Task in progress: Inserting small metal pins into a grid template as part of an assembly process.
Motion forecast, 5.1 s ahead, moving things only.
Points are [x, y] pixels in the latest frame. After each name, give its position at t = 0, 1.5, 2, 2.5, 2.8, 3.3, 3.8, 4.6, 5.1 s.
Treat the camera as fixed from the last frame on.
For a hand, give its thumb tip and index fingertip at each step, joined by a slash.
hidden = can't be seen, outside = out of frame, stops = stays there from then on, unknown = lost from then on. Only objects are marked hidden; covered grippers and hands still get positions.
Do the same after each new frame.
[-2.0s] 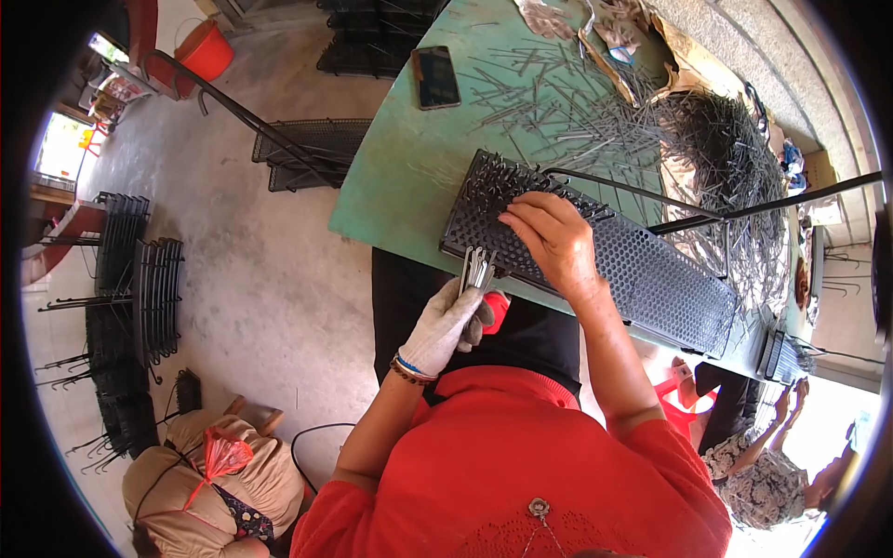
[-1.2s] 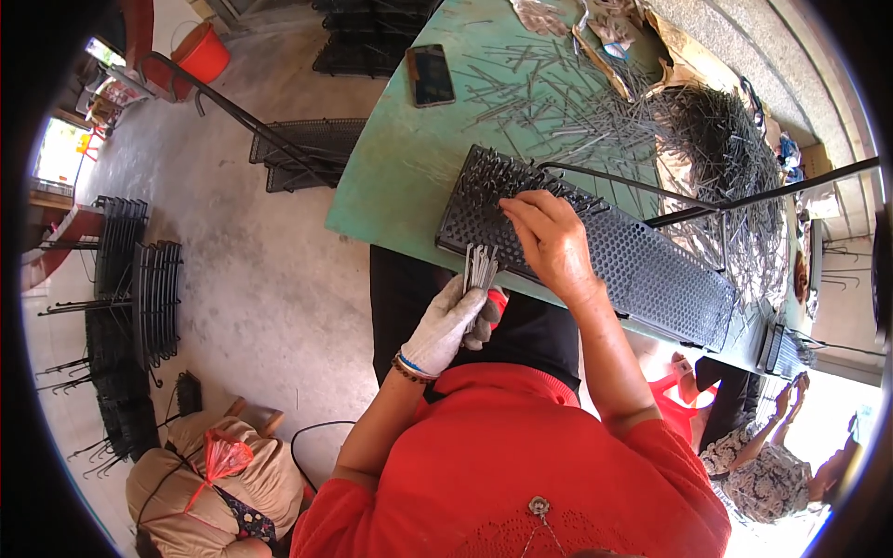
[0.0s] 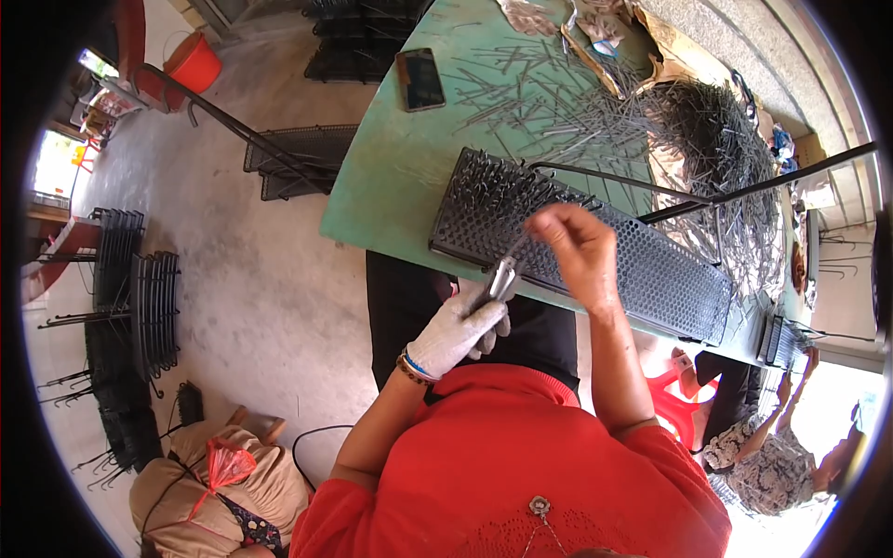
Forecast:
bundle of metal pins: [500, 280] [485, 269] [493, 276] [498, 279] [498, 279] [500, 278] [501, 280] [489, 279] [487, 273]
left hand: [503, 310]/[511, 303] [491, 292]/[499, 289] [498, 298]/[502, 300] [496, 298]/[504, 294] [496, 300]/[505, 295] [497, 301]/[508, 292] [499, 303]/[509, 293] [498, 305]/[502, 298] [492, 299]/[501, 300]
right hand: [537, 223]/[533, 224] [512, 233]/[518, 220] [561, 213]/[557, 210] [551, 203]/[558, 196] [541, 211]/[547, 204] [537, 218]/[543, 212] [532, 227]/[543, 219] [547, 204]/[550, 192] [523, 208]/[528, 195]

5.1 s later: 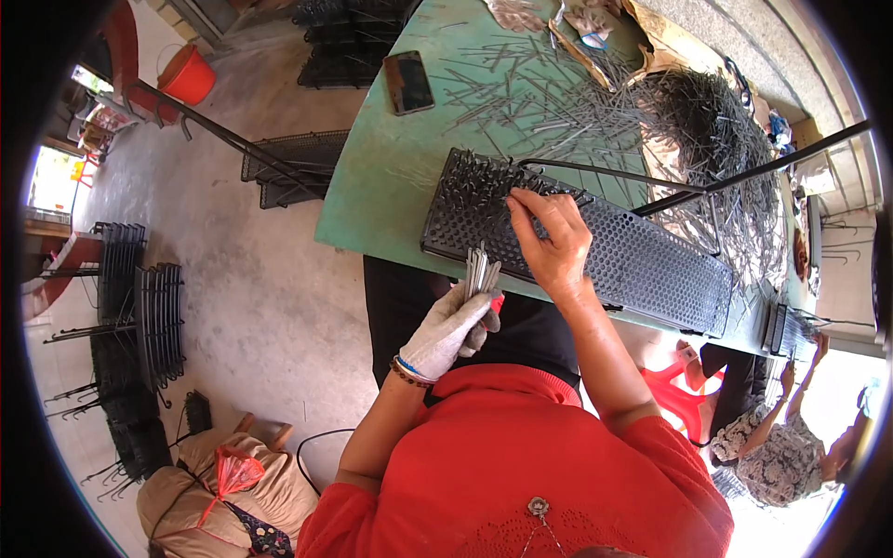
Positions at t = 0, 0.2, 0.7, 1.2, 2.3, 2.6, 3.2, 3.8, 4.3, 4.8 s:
bundle of metal pins: [480, 272] [477, 272] [474, 268] [474, 270] [428, 264] [426, 264] [428, 264] [430, 262] [430, 262] [442, 266]
left hand: [486, 298]/[496, 298] [487, 301]/[495, 298] [483, 293]/[495, 298] [483, 299]/[494, 295] [442, 286]/[457, 286] [442, 287]/[456, 287] [443, 286]/[457, 287] [445, 287]/[458, 286] [446, 286]/[461, 286] [454, 292]/[468, 290]
right hand: [512, 205]/[517, 193] [510, 206]/[516, 196] [504, 211]/[508, 200] [500, 221]/[505, 207] [476, 182]/[482, 172] [473, 187]/[479, 176] [469, 192]/[474, 183] [456, 196]/[457, 186] [453, 199]/[457, 189] [457, 205]/[456, 191]

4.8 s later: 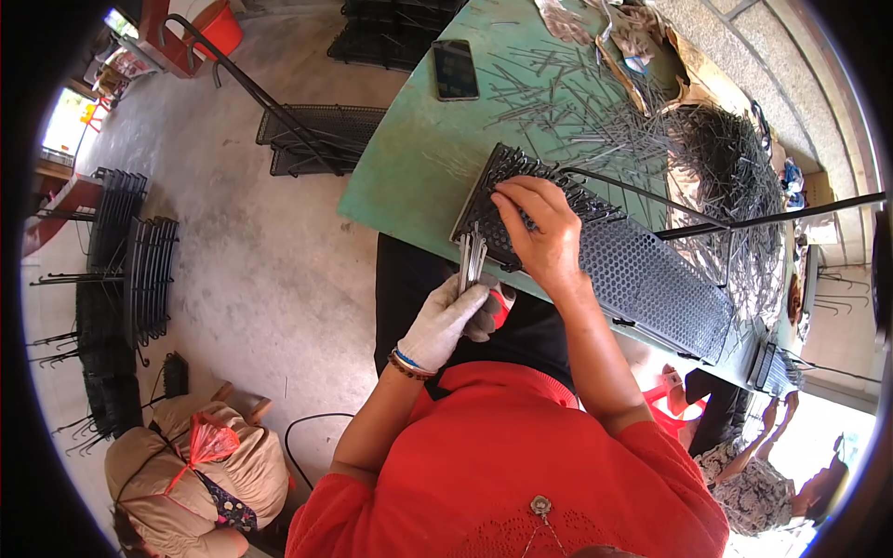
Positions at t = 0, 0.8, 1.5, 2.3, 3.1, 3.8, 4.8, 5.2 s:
bundle of metal pins: [472, 259] [488, 269] [492, 269] [492, 263] [460, 248] stops
small pinch of metal pins: hidden hidden hidden [521, 236] [535, 208] [519, 210] stops
left hand: [481, 286]/[494, 287] [492, 294]/[506, 298] [496, 296]/[509, 300] [497, 291]/[507, 291] [467, 272]/[479, 280] stops
right hand: [501, 201]/[503, 187] [502, 211]/[501, 198] [503, 220]/[504, 205] [539, 202]/[532, 207] [558, 189]/[556, 185] [538, 191]/[540, 184] [540, 197]/[541, 190] [540, 198]/[544, 192]

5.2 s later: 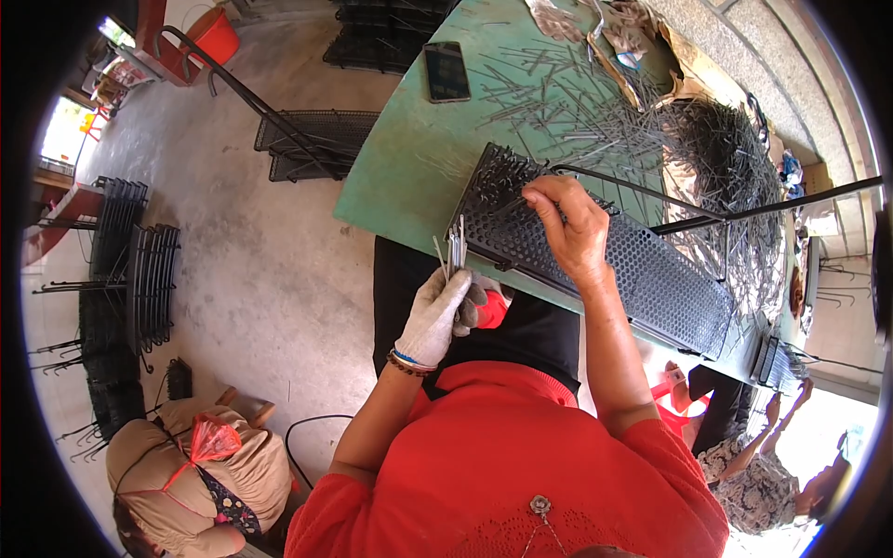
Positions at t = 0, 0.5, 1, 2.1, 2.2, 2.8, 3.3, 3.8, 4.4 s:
bundle of metal pins: [456, 251] [457, 251] [456, 252] [468, 256] [469, 256] [482, 262] stops
left hand: [465, 273]/[475, 278] [466, 273]/[474, 279] [467, 275]/[477, 278] [469, 277]/[484, 285] [469, 278]/[484, 286] [487, 284]/[498, 289] stops
right hand: [529, 195]/[533, 189] [511, 208]/[512, 196] [505, 207]/[507, 194] [509, 207]/[514, 200] [508, 210]/[511, 198] [542, 206]/[540, 202] [540, 197]/[548, 186] [516, 209]/[521, 197] [518, 212]/[525, 202]

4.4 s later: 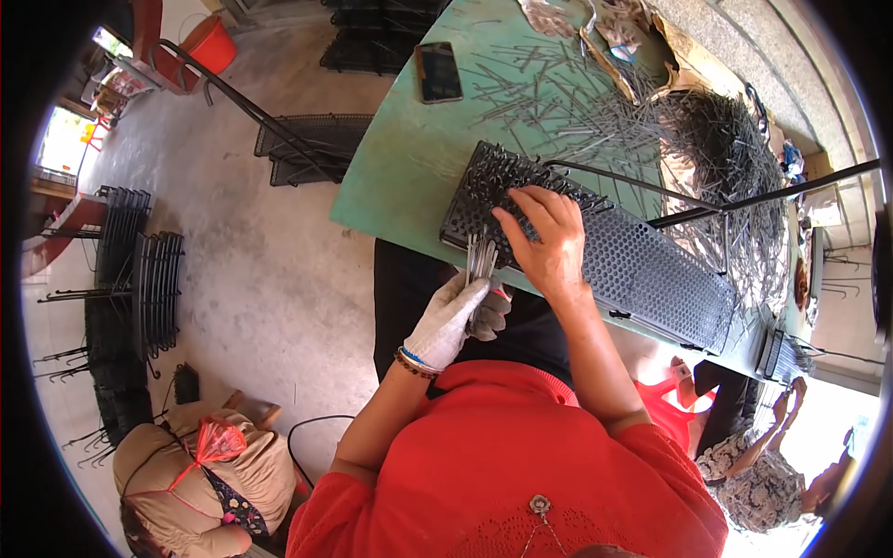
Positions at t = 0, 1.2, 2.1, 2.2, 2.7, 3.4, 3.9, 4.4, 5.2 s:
bundle of metal pins: [480, 261] [504, 266] [509, 269] [510, 270] [518, 272] [520, 275] [522, 270] [514, 262] [520, 267]
small pinch of metal pins: hidden [532, 267] [566, 200] [563, 201] [556, 205] hidden hidden hidden hidden
left hand: [482, 280]/[497, 286] [514, 297]/[520, 293] [518, 299]/[523, 300] [518, 299]/[523, 299] [523, 303]/[527, 298] [525, 304]/[528, 300] [528, 299]/[532, 298] [522, 292]/[530, 285] [520, 290]/[526, 288]
right hand: [510, 210]/[515, 199] [543, 247]/[539, 243] [585, 198]/[585, 189] [581, 200]/[582, 190] [570, 205]/[572, 193] [561, 213]/[566, 202] [558, 213]/[559, 201] [553, 237]/[557, 221] [562, 197]/[567, 186]

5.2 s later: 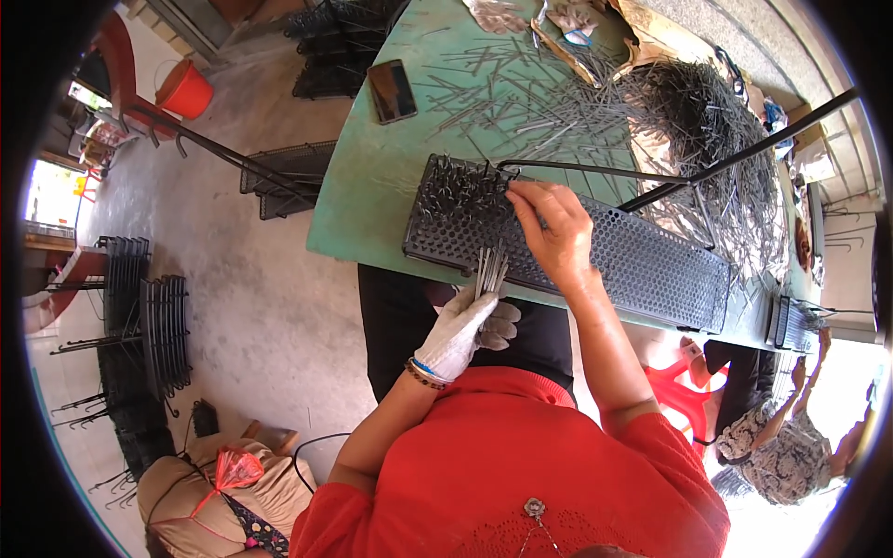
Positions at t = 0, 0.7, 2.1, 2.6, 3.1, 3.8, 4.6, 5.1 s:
small pinch of metal pins: hidden hidden hidden [513, 263] [513, 210] [504, 214] hidden hidden
right hand: [516, 197]/[516, 185] [511, 239]/[512, 234] [533, 210]/[538, 199] [527, 234]/[525, 238] [529, 197]/[531, 190] [516, 208]/[519, 200] [509, 217]/[512, 202] [498, 249]/[501, 243]

